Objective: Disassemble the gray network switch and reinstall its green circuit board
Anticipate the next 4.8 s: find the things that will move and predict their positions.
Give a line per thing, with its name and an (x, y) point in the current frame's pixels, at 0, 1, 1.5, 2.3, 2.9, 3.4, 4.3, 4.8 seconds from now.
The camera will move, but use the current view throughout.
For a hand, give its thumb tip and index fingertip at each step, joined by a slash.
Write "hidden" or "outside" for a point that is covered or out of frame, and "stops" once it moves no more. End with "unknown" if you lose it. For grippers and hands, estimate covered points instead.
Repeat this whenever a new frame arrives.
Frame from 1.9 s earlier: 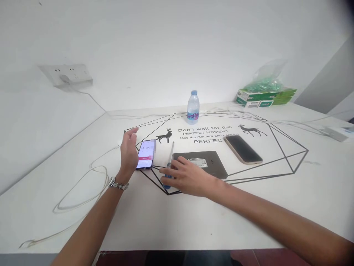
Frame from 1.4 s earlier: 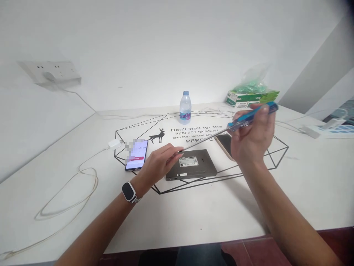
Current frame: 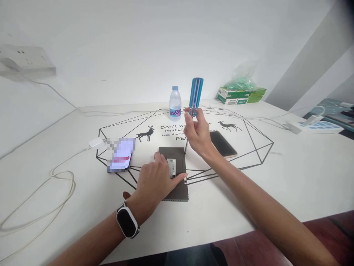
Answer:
blue-handled screwdriver: (193, 112) (191, 118) (182, 120) (186, 119) stops
left hand: (188, 172)/(166, 166) (187, 150)/(188, 152) (187, 150)/(185, 154) (190, 149)/(187, 156) (190, 149)/(188, 153) (191, 149)/(183, 151) (189, 151)/(185, 152) (187, 151)/(185, 155)
right hand: (186, 115)/(184, 115) (186, 121)/(179, 117) (178, 136)/(185, 134) (179, 120)/(187, 125) (183, 123)/(178, 123) (181, 138)/(182, 139) (183, 140)/(179, 137) (183, 141)/(179, 138)

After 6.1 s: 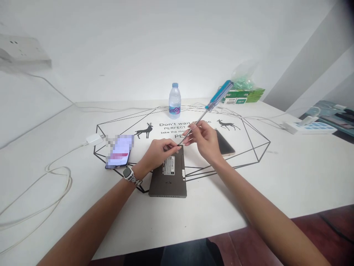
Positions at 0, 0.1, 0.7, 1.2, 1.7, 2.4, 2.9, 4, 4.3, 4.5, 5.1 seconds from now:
blue-handled screwdriver: (206, 112) (211, 113) (207, 112) (212, 123) (222, 122) (219, 122) (216, 124) (218, 136) (225, 134) (227, 135) (206, 156)
gray network switch body with green circuit board: (169, 171) (169, 171) (169, 171) (179, 175) stops
small dark screw: (178, 146) (175, 145) (163, 145) (153, 144) stops
left hand: (180, 148)/(178, 151) (176, 146)/(174, 150) (176, 163)/(177, 142) (190, 164)/(182, 148) (183, 165)/(179, 147) (188, 174)/(189, 158) (188, 171)/(190, 159) (172, 206)/(177, 174) (172, 206)/(177, 174) (172, 207)/(179, 176) (171, 206)/(180, 180)
right hand: (191, 123)/(192, 131) (193, 121)/(195, 129) (191, 126)/(193, 128) (198, 143)/(203, 144) (206, 135)/(207, 135) (204, 138)/(205, 138) (201, 139)/(206, 140) (203, 149)/(204, 147) (208, 147)/(208, 145) (211, 144)/(212, 145) (207, 159)/(208, 160)

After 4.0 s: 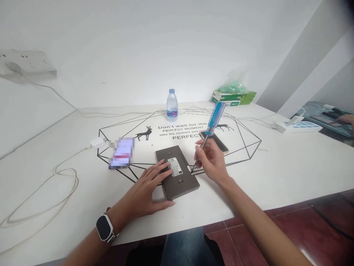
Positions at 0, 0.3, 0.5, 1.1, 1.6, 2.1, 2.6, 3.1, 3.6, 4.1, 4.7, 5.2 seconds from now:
blue-handled screwdriver: (208, 134) (214, 133) (216, 134) (202, 155) stops
gray network switch body with green circuit board: (176, 172) (177, 172) (177, 172) (177, 172) (176, 172) (176, 172) (174, 171) (170, 155) (167, 145) (171, 153) (177, 161) (166, 160)
gray metal switch cover: hidden hidden hidden hidden hidden hidden hidden hidden hidden (171, 147) (175, 156) (183, 149)
left hand: (171, 201)/(175, 171) (171, 201)/(175, 171) (171, 202)/(177, 174) (170, 200)/(178, 176) (171, 199)/(174, 170) (171, 200)/(175, 170) (169, 175)/(160, 158) (167, 162)/(161, 144) (162, 147)/(162, 138) (165, 154)/(144, 128) (170, 159)/(168, 154) (163, 153)/(161, 153)
right hand: (197, 147)/(198, 145) (202, 145)/(202, 144) (205, 143)/(206, 144) (203, 158)/(204, 159) (197, 180)/(193, 174) (198, 187)/(193, 178) (185, 174)/(189, 165) (181, 171)/(182, 144) (178, 136)/(178, 149) (191, 155)/(181, 142) (182, 157)/(177, 150) (196, 149)/(189, 143)

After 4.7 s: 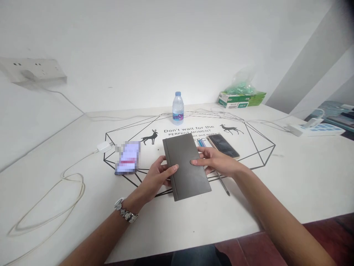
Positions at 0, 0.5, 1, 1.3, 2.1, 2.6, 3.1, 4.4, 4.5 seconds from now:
blue-handled screwdriver: (213, 165) (213, 165) (213, 165) (213, 165) (212, 154) (196, 119) (185, 127) (176, 131) (177, 131)
gray network switch body with green circuit board: (186, 167) (174, 166) (172, 183) (173, 184) (176, 185) (177, 186) stops
gray metal switch cover: (186, 166) (195, 158) (169, 127) (171, 136) stops
left hand: (178, 165)/(175, 159) (171, 159)/(168, 158) (175, 166)/(176, 166) (173, 169)/(170, 172) (176, 163)/(176, 155) (175, 163)/(176, 157) (174, 164)/(175, 157) (181, 151)/(184, 154) (182, 151)/(184, 154)
right hand: (190, 163)/(185, 155) (206, 155)/(197, 148) (178, 132)/(175, 127) (173, 139)/(171, 137) (200, 142)/(202, 146) (199, 93)/(189, 96) (185, 111)/(179, 112) (159, 126)/(174, 129) (163, 124)/(173, 123)

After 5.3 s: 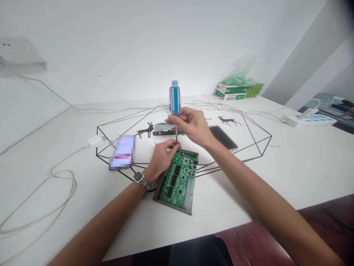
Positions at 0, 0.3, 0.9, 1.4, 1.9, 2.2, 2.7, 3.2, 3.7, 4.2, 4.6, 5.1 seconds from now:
right hand: (168, 116)/(173, 122) (168, 118)/(177, 121) (169, 118)/(171, 122) (176, 138)/(179, 139) (175, 140)/(176, 139) (174, 138)/(177, 140) (176, 136)/(177, 135) (176, 136)/(177, 138) (174, 136)/(176, 137) (176, 137)/(174, 135) (177, 137)/(177, 137) (176, 137)/(178, 137)

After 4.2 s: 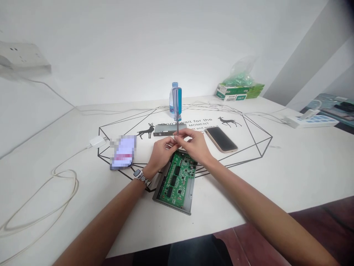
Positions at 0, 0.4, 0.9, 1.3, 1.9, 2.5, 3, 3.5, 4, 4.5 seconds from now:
blue-handled screwdriver: (178, 119) (176, 119) (178, 118) (175, 119) (176, 119) (175, 119) (175, 120) (179, 120) (177, 120) (183, 114)
left hand: (182, 143)/(177, 148) (179, 145)/(181, 146) (180, 145)/(182, 146) (181, 145)/(178, 147) (180, 145)/(177, 147) (180, 146)/(180, 145) (180, 145)/(180, 146) (180, 147)/(181, 147) (174, 145)/(175, 142) (174, 147)/(175, 146)

